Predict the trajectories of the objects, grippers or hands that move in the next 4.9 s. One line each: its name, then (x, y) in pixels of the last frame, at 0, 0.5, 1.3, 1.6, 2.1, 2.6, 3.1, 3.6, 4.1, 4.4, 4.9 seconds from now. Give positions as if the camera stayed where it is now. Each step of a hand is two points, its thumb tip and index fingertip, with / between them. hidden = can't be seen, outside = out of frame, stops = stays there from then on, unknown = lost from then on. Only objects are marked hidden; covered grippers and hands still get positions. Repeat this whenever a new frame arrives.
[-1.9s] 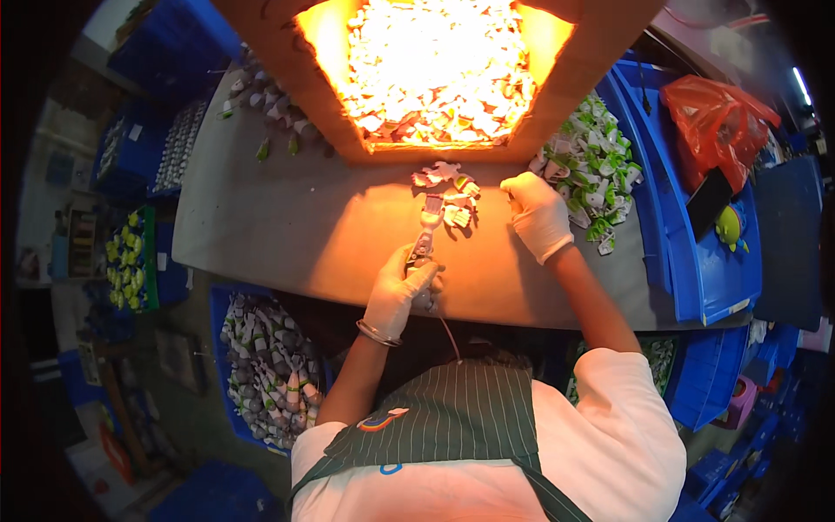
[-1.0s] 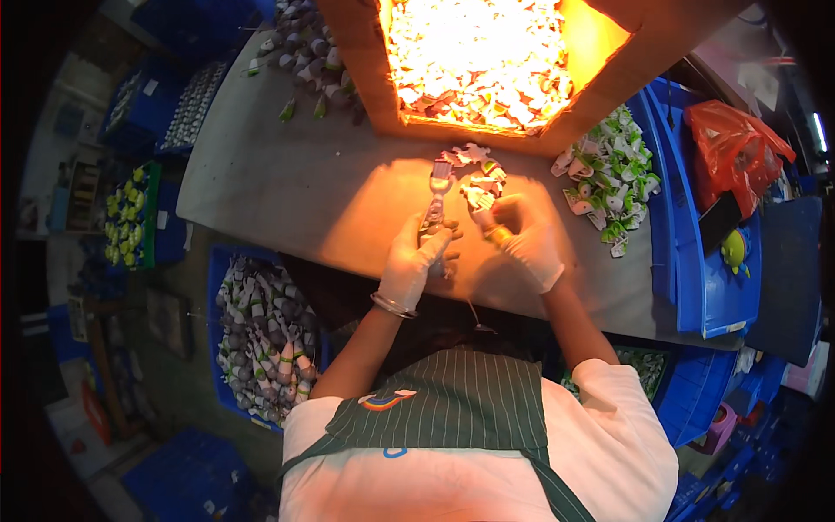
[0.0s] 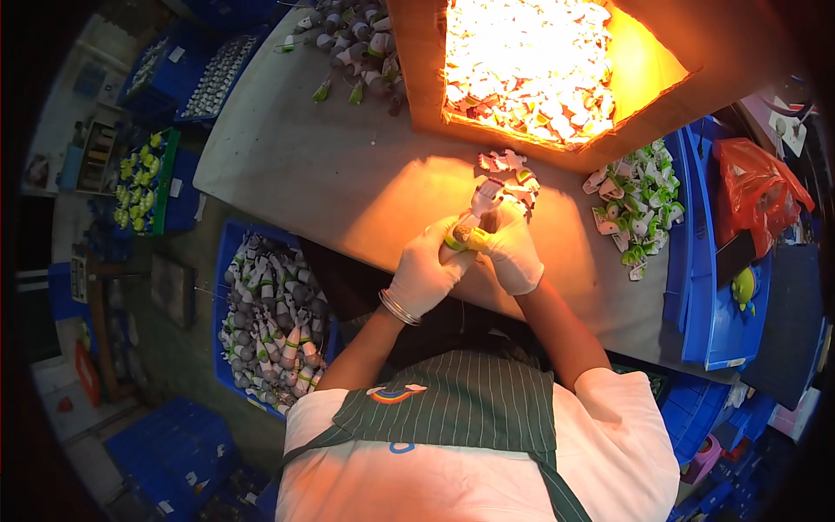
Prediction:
grey, white and green toy figure: (463, 230) (474, 253) (457, 202) (457, 210) stops
grey, white and green toy figure: hidden hidden hidden hidden hidden (344, 155) (408, 253) (444, 283) (434, 241) (439, 251) (444, 248)
green and white toy waist piece: (457, 238) hidden hidden hidden (450, 216) stops
left hand: (471, 254)/(461, 221) (454, 258)/(452, 242) (457, 200)/(458, 203) (461, 209)/(464, 220) (383, 75)/(371, 81) (351, 135)/(348, 129) (407, 220)/(418, 213) (456, 262)/(471, 247) (450, 256)/(437, 212) (452, 271)/(441, 227) (448, 251)/(445, 222)
right hand: (453, 239)/(453, 217) (480, 230)/(480, 270) (474, 199)/(478, 184) (465, 187)/(460, 193) (501, 198)/(498, 183) (490, 209)/(482, 199) (442, 200)/(424, 195) (469, 230)/(459, 232) (469, 220)/(463, 223) (467, 231)/(460, 229) (473, 232)/(453, 244)

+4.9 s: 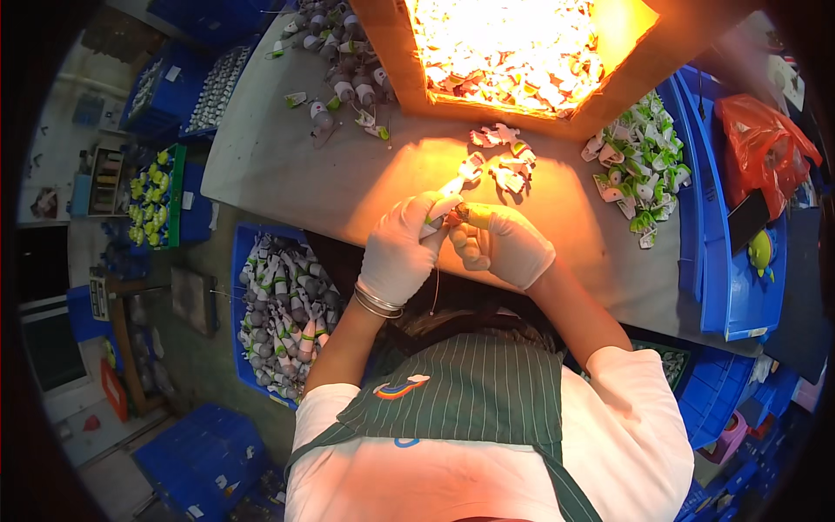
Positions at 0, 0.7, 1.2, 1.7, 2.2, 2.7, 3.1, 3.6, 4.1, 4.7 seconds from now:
grey, white and green toy figure: (441, 226) (443, 223) (442, 218) (447, 219) (451, 215) (465, 206) (482, 210) (477, 205) (448, 195) (458, 211)
white toy torso piece: hidden hidden (501, 176) (493, 204) (487, 191) (490, 169) (508, 173) (499, 164) (460, 145) (484, 164)
green and white toy waist piece: hidden hidden hidden hidden hidden hidden hidden hidden (470, 205) (452, 218)
left hand: (446, 229)/(439, 200) (454, 240)/(444, 213) (458, 229)/(456, 215) (463, 227)/(455, 201) (462, 233)/(457, 213) (474, 231)/(460, 189) (487, 233)/(476, 199) (492, 224)/(481, 200) (467, 208)/(454, 187) (470, 231)/(457, 194)
right hand: (467, 206)/(449, 220) (458, 216)/(456, 200) (503, 180)/(510, 171) (487, 216)/(487, 198) (478, 212)/(474, 187) (473, 187)/(474, 170) (503, 195)/(502, 177) (586, 179)/(589, 164) (479, 213)/(472, 195) (462, 206)/(458, 187)

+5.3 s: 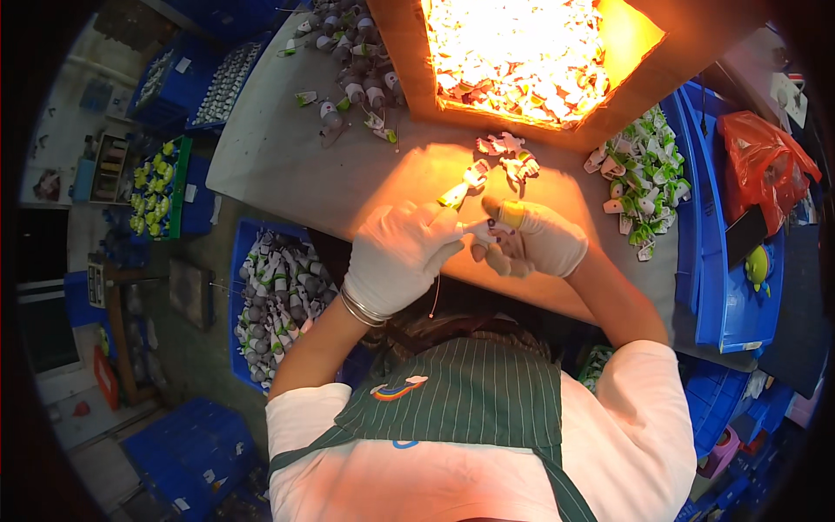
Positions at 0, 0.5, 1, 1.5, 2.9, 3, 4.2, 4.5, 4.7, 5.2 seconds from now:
grey, white and green toy figure: (472, 231) (446, 210) (461, 185) stops
grey and white toy figure: (330, 120) (330, 120) (330, 120) (327, 153) (438, 222) (438, 222) (453, 217) (456, 225) (454, 214) (463, 220)
white toy torso piece: (502, 235) (475, 177) (470, 170) stops
white toy torso piece: hidden hidden hidden hidden hidden hidden hidden hidden (507, 161) (496, 185)
left hand: (448, 243)/(456, 222) (439, 209)/(443, 215) (433, 181)/(423, 158) (331, 138)/(328, 134) (455, 239)/(449, 218) (454, 236)/(446, 213) (463, 233)/(455, 211) (467, 238)/(462, 216) (471, 219)/(464, 196) (480, 223)/(471, 186)
right hand: (495, 179)/(476, 239) (480, 205)/(481, 177) (485, 194)/(485, 178) (519, 173)/(516, 163) (466, 207)/(461, 216) (465, 207)/(459, 216) (464, 209)/(460, 194) (484, 200)/(486, 186) (521, 161)/(523, 157) (489, 186)/(485, 177)

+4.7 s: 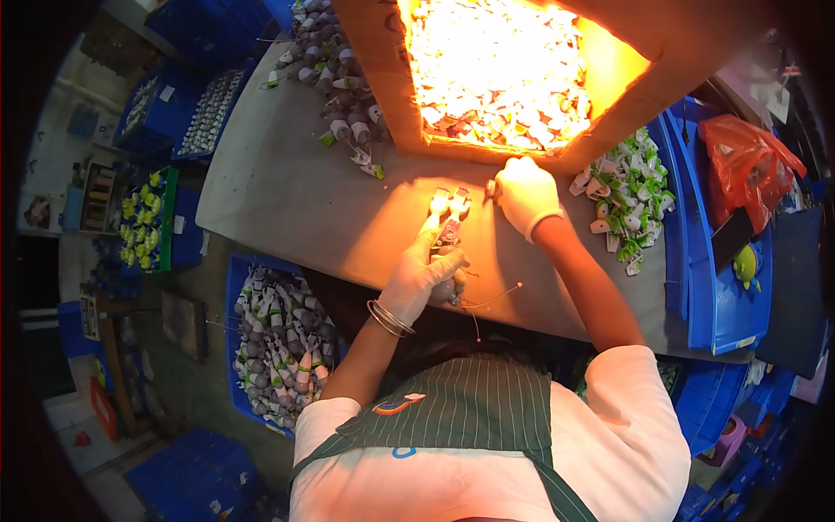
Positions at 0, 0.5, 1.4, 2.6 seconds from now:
grey and white toy figure: (445, 248) (453, 254) (452, 239) (469, 238)
white toy torso piece: (493, 188) (484, 217) (467, 199) (484, 197)
left hand: (462, 253)/(453, 227) (471, 256)/(460, 218) (467, 255)/(456, 232) (479, 255)/(470, 230)
right hand: (507, 187)/(508, 183) (478, 220)/(472, 210) (570, 198)/(565, 188) (587, 189)/(584, 176)

